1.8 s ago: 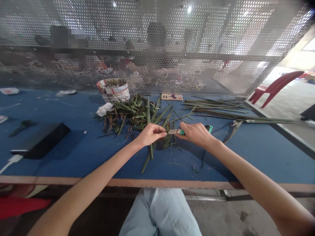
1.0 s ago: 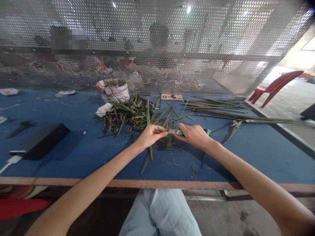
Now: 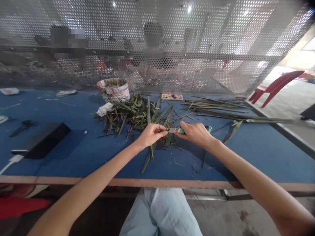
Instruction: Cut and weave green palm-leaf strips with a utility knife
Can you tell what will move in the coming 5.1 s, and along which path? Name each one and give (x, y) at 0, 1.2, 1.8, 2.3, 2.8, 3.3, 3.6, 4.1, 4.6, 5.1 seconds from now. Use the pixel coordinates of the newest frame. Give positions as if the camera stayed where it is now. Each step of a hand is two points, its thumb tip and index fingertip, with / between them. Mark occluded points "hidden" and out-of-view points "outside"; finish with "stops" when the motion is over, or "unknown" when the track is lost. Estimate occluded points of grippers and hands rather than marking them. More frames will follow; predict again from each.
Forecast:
woven palm-leaf piece: (167, 137) (168, 129) (169, 128) (167, 131) (175, 129) (177, 120) (168, 112) (177, 126) (177, 128) (172, 136)
left hand: (168, 133)/(169, 134) (165, 125)/(163, 126) (169, 130)/(167, 130) (165, 124)/(163, 126) (172, 131)/(171, 128) (164, 123)/(165, 122) (161, 118)/(162, 119) (169, 128)/(170, 126) (164, 124)/(166, 118) (166, 125)/(166, 125)
right hand: (175, 133)/(182, 129) (179, 129)/(184, 130) (170, 134)/(173, 139) (170, 135)/(173, 140) (177, 123)/(178, 135) (188, 119)/(180, 133) (178, 127)/(175, 130) (177, 129)/(175, 117) (176, 130)/(174, 124) (173, 141)/(168, 133)

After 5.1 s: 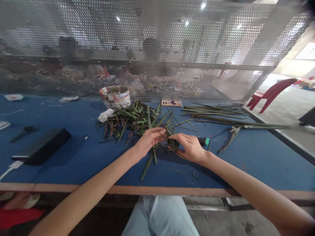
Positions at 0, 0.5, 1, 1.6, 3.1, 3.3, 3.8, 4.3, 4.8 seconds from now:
woven palm-leaf piece: (172, 142) (163, 146) (162, 149) (158, 152) (156, 151) (155, 149) (155, 149) stops
left hand: (166, 131)/(166, 131) (169, 135)/(169, 136) (171, 139)/(172, 141) (172, 141)/(172, 144) (171, 141)/(171, 143) (169, 137)/(170, 139) (169, 136)/(169, 137) (167, 136)/(169, 138) (173, 140)/(173, 141)
right hand: (173, 147)/(168, 139) (177, 131)/(174, 132) (175, 132)/(174, 131) (174, 133)/(173, 139) (174, 135)/(171, 138) (173, 140)/(168, 133) (171, 145)/(165, 132) (169, 148)/(166, 134) (177, 130)/(174, 135)

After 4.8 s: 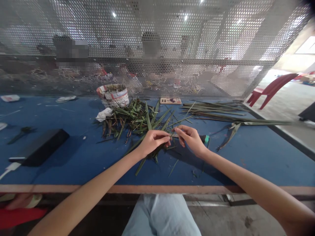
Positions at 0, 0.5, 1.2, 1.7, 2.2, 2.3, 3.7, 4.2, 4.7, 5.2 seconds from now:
green and black utility knife: (191, 138) (191, 138) (191, 138) (191, 138) (191, 138) (191, 138) (191, 138) (190, 138) (184, 132) (181, 134)
woven palm-leaf piece: (156, 149) (158, 150) (155, 152) (154, 145) (156, 157) (156, 157) (158, 140) (156, 138) (155, 137) (156, 140)
left hand: (172, 138)/(172, 140) (173, 141)/(175, 142) (169, 143)/(172, 145) (165, 131)/(166, 133) (175, 150)/(173, 155) (174, 149)/(172, 154) (168, 135)/(169, 137) (161, 128)/(163, 129) (160, 126)/(162, 129) (165, 128)/(164, 132)
right hand: (176, 129)/(173, 133) (172, 133)/(175, 141) (170, 147)/(163, 144) (174, 134)/(172, 134) (171, 136)/(167, 137) (171, 139)/(166, 140) (168, 144)/(166, 141) (177, 136)/(183, 133) (175, 131)/(181, 130) (172, 136)/(178, 132)

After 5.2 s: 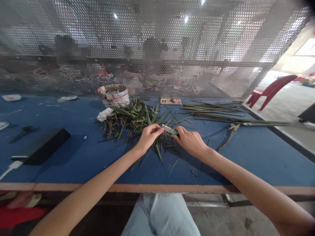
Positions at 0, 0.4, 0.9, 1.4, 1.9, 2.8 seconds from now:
green and black utility knife: (181, 134) (182, 134) (198, 121) (192, 125) (191, 128) (187, 135)
woven palm-leaf piece: (156, 140) (157, 140) (156, 138) (145, 112) hidden hidden
left hand: (165, 128)/(164, 132) (165, 128)/(164, 133) (161, 125)/(163, 130) (135, 103)/(146, 101) (142, 112)/(142, 112) (159, 125)/(157, 131)
right hand: (172, 136)/(178, 132) (172, 135)/(178, 131) (190, 118)/(196, 118) (185, 124)/(191, 123) (186, 128)/(187, 122) (176, 107)/(177, 108)

